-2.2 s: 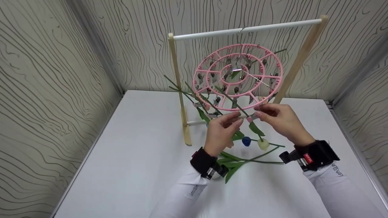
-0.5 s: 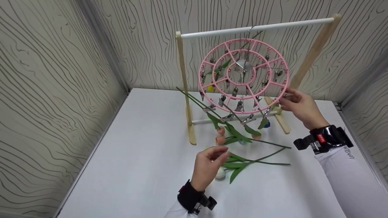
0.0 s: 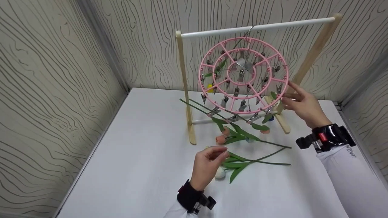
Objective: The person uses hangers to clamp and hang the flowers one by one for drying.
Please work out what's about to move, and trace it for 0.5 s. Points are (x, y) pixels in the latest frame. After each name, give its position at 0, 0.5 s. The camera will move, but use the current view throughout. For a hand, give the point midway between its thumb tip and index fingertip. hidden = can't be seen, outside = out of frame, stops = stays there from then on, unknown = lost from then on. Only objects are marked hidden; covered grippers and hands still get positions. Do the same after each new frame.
right hand: (289, 94) (291, 104)

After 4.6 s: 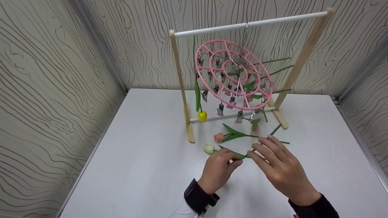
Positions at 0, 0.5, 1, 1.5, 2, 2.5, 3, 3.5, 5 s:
blue and white tulip: (247, 156) (232, 153) (234, 156) (234, 155) (234, 155) (234, 151) (236, 137) (241, 131) (247, 124)
left hand: (246, 166) (242, 161) (241, 160) (237, 156) (237, 156) (237, 151) (240, 139) (244, 132) (250, 125)
right hand: (259, 158) (245, 167) (245, 169) (250, 158) (254, 119) (249, 117) (256, 117) (259, 117) (259, 117)

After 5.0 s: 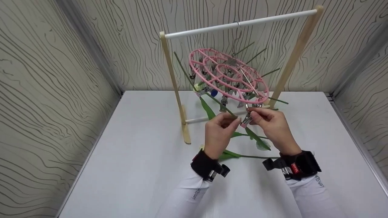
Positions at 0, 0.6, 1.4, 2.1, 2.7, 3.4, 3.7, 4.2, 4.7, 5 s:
left hand: (244, 124) (244, 125) (241, 127) (225, 159) (223, 169) (228, 176) (230, 177) (235, 175) (250, 161) (260, 156)
right hand: (253, 116) (264, 129) (270, 141) (276, 159) (278, 164) (280, 167) (282, 168) (283, 161) (275, 150) (264, 146)

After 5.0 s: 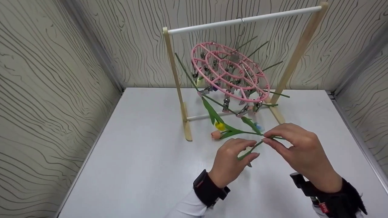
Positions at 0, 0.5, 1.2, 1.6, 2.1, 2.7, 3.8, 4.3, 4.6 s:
cream tulip: (250, 151) (248, 153) (218, 138) (212, 134) (209, 131) (210, 124) (221, 106) (227, 111) (220, 111)
left hand: (262, 153) (255, 153) (222, 138) (215, 135) (212, 130) (213, 123) (224, 110) stops
right hand: (267, 143) (251, 137) (236, 109) (229, 110) (227, 106) (228, 110) (240, 102) (238, 105) (234, 110)

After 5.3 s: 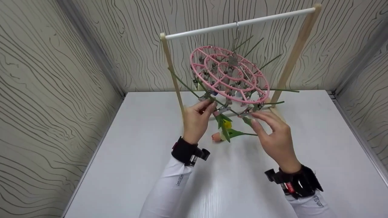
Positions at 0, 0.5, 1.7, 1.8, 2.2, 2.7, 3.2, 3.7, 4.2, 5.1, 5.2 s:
cream tulip: (216, 113) (215, 112) (205, 107) stops
peach tulip: (243, 133) (243, 133) (243, 133) (243, 133) (245, 137) (249, 144) (250, 141) (237, 140) (233, 144) (227, 128) (228, 128)
left hand: (220, 108) (214, 108) (211, 148) (213, 150) (219, 156) (223, 159) (230, 160) (252, 159) (259, 155) (244, 141) (244, 141)
right hand: (257, 123) (280, 140) (281, 145) (281, 146) (284, 153) (294, 161) (296, 148) (281, 144) (258, 143) (245, 139) (244, 139)

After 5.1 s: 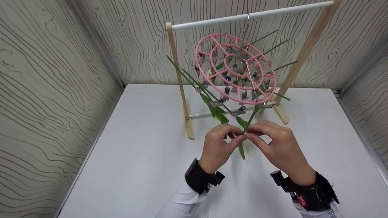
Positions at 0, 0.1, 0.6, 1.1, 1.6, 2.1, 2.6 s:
peach tulip: (244, 133) (244, 133) (248, 134) (260, 135) (265, 136) (266, 140) (264, 143)
left hand: (249, 140) (249, 140) (231, 130) (194, 88) (200, 74) (209, 78) (224, 97)
right hand: (251, 139) (250, 139) (253, 138) (265, 137) (270, 139) (270, 144) (268, 147)

